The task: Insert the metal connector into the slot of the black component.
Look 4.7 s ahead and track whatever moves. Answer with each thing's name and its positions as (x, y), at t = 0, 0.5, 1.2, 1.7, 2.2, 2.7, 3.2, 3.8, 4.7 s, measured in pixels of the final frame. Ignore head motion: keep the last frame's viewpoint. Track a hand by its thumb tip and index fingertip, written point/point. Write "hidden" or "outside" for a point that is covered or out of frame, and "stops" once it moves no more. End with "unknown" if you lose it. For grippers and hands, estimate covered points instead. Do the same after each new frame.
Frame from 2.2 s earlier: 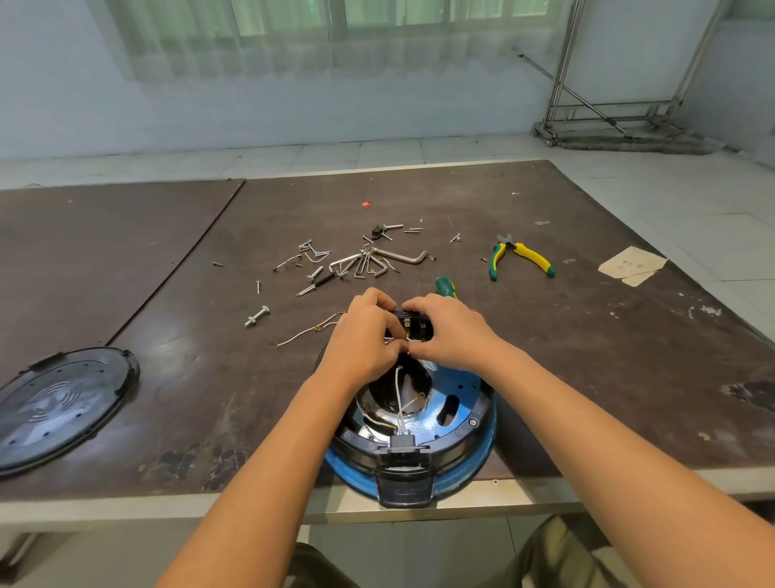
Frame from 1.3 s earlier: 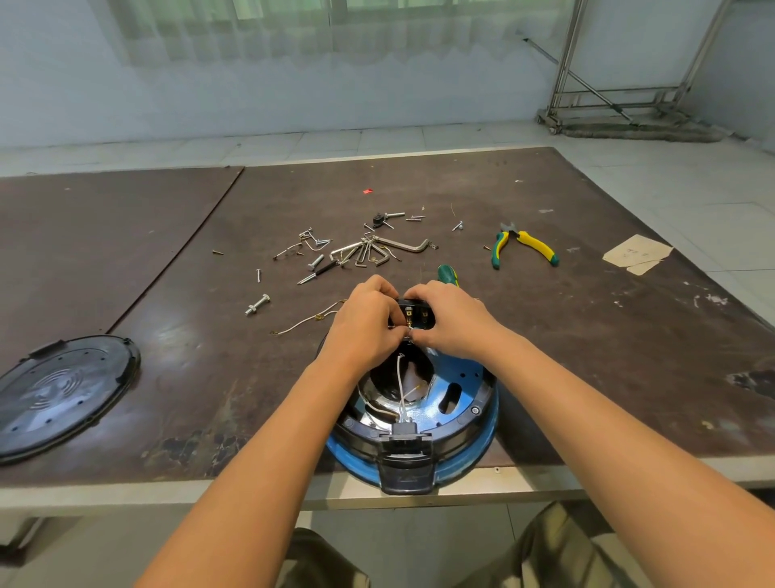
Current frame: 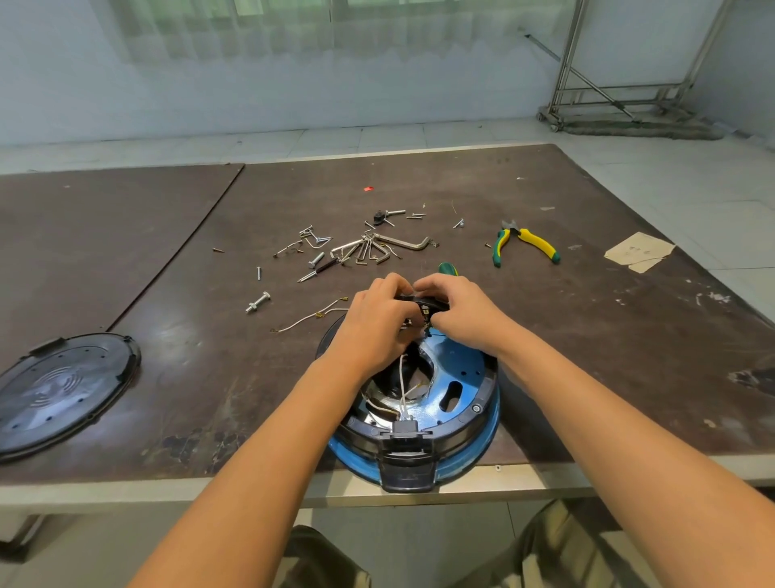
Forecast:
white wire with brass connector: (413, 324) (420, 324) (421, 325) (423, 324) (423, 323) (424, 322) (424, 322) (421, 323) (382, 327)
left hand: (419, 334)/(420, 324) (408, 329)/(418, 324) (408, 329)/(417, 325) (424, 330)/(420, 322) (419, 331)/(418, 324) (416, 331)/(420, 321) (418, 329)/(420, 321) (410, 330)/(415, 321) (302, 314)/(315, 293)
right hand: (440, 322)/(416, 285) (433, 319)/(415, 288) (434, 323)/(416, 289) (430, 320)/(417, 290) (424, 327)/(414, 296) (427, 325)/(416, 292) (424, 323)/(416, 292) (432, 322)/(418, 289) (407, 322)/(409, 295)

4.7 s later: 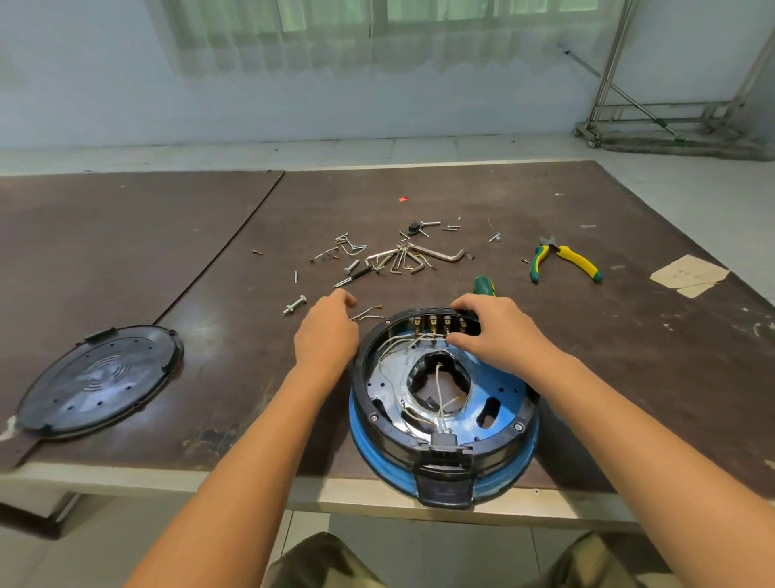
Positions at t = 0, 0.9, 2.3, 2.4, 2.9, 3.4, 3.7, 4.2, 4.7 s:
round blue and black appliance housing: (443, 404) (444, 405) (454, 352) (444, 359) (361, 323) (454, 374) (462, 380) (465, 401) (461, 387)
short white wire with brass connectors: hidden hidden hidden hidden (505, 324) (544, 288) (542, 289) (458, 289) (442, 308)
curved white wire with brass connector: (373, 316) (370, 325) hidden hidden hidden hidden (339, 344) stops
long white wire with brass connector: (364, 312) (367, 315) (329, 351) stops
left hand: (339, 319)/(353, 300) (359, 324)/(350, 333) (408, 315)/(407, 292) (385, 330)/(395, 304) (295, 316)/(305, 293) (389, 338)/(360, 303) (396, 357)/(376, 328) (457, 305)/(453, 300) (435, 300)/(441, 304)
right hand: (444, 334)/(447, 307) (445, 332)/(450, 304) (482, 291)/(490, 266) (489, 274)/(501, 254) (522, 325)/(521, 309) (556, 292)/(549, 297) (546, 276)/(543, 276) (451, 312)/(436, 315) (482, 298)/(473, 272)

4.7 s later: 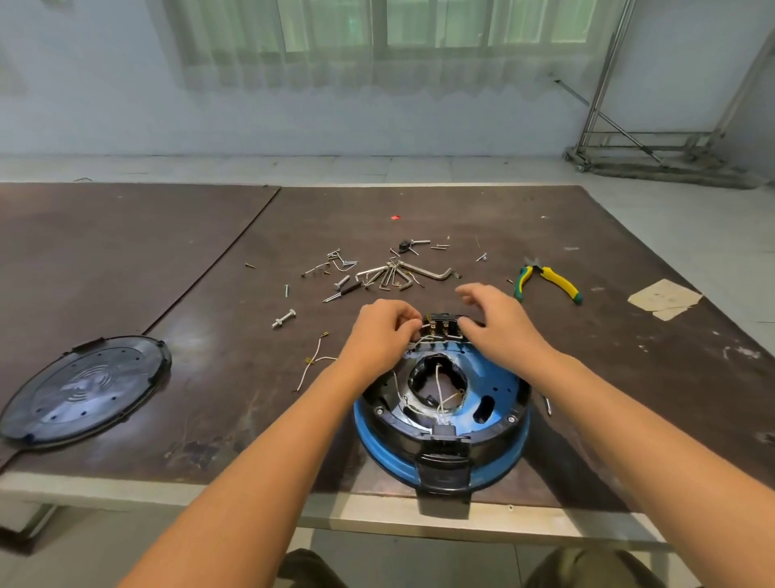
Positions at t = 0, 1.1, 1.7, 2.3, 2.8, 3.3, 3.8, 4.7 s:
round blue and black appliance housing: (442, 404) (440, 421) stops
short white wire with brass connectors: (425, 326) (421, 345) (418, 349) (417, 349) (418, 347) stops
left hand: (418, 318)/(424, 322) (417, 339)/(410, 312) (412, 348)/(410, 348) (412, 347)/(411, 349) (409, 346)/(410, 349) (417, 345)/(410, 344) (418, 349)/(408, 328) (419, 347)/(422, 313)
right hand: (464, 317)/(456, 292) (427, 343)/(427, 336) (426, 349)/(419, 332) (426, 348)/(417, 337) (423, 350)/(414, 340) (425, 345)/(419, 337) (426, 346)/(419, 334) (431, 345)/(429, 336)

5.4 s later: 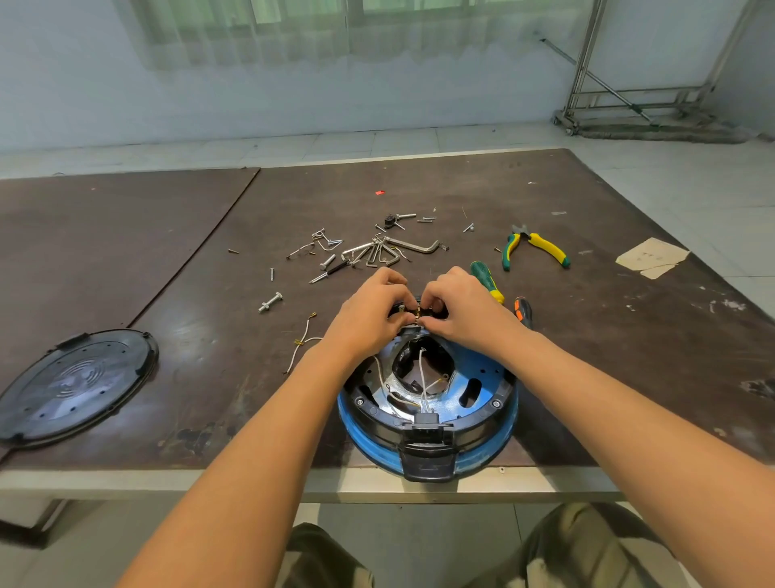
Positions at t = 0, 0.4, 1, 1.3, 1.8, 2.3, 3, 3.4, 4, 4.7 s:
left hand: (413, 318)/(412, 312) (406, 317)/(411, 317) (406, 318)/(412, 316) (403, 318)/(411, 314) (402, 319)/(411, 314) (403, 318)/(408, 275) (403, 315)/(410, 304) (404, 316)/(407, 287) (405, 317)/(407, 279) (408, 315)/(406, 277)
right hand: (415, 316)/(421, 305) (420, 313)/(422, 299) (418, 313)/(422, 307) (416, 314)/(422, 311) (417, 311)/(420, 314) (417, 310)/(411, 291) stops

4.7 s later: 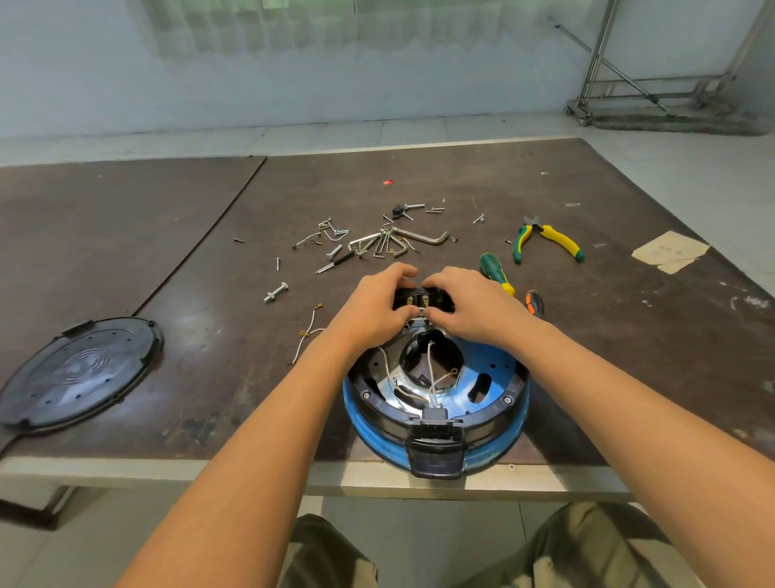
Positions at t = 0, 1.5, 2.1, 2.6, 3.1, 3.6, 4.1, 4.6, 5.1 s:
curved white wire with brass connector: hidden (431, 269) (440, 287) (432, 284) (432, 292) (428, 297) (434, 298) (433, 295) (407, 255)
left hand: (416, 307)/(415, 268) (412, 279)/(405, 268) (420, 294)/(424, 267) (425, 287)/(423, 269) (427, 281)/(430, 276) (421, 279)/(418, 267) (434, 285)/(430, 272) (432, 290)/(436, 280) (406, 268)/(402, 257)
right hand: (421, 308)/(420, 280) (461, 255)/(447, 251) (448, 271)/(439, 274) (437, 277)/(439, 287) (435, 290)/(434, 291) (434, 292)/(432, 298) (431, 299)/(434, 291) (441, 284)/(436, 275) (452, 273)/(442, 270)

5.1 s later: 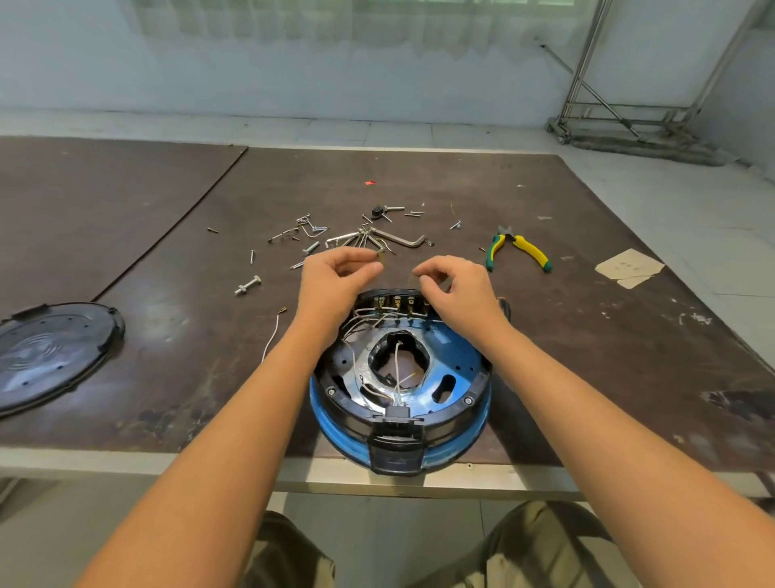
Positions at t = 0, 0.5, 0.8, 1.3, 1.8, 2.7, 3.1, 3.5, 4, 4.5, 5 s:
curved white wire with brass connector: (380, 255) (408, 294) (408, 292) (409, 290) (410, 296) (412, 307) stops
left hand: (379, 268)/(376, 257) (407, 293)/(411, 290) (406, 289)/(410, 292) (403, 283)/(413, 292) (407, 290)/(412, 288) (407, 302)/(409, 301) (410, 303)/(410, 302) (409, 303)/(409, 305) stops
right hand: (424, 276)/(415, 272) (423, 277)/(417, 279) (416, 287)/(412, 287) (417, 287)/(409, 284) (414, 292)/(408, 291) (416, 306)/(411, 279) (413, 306)/(410, 278) stops

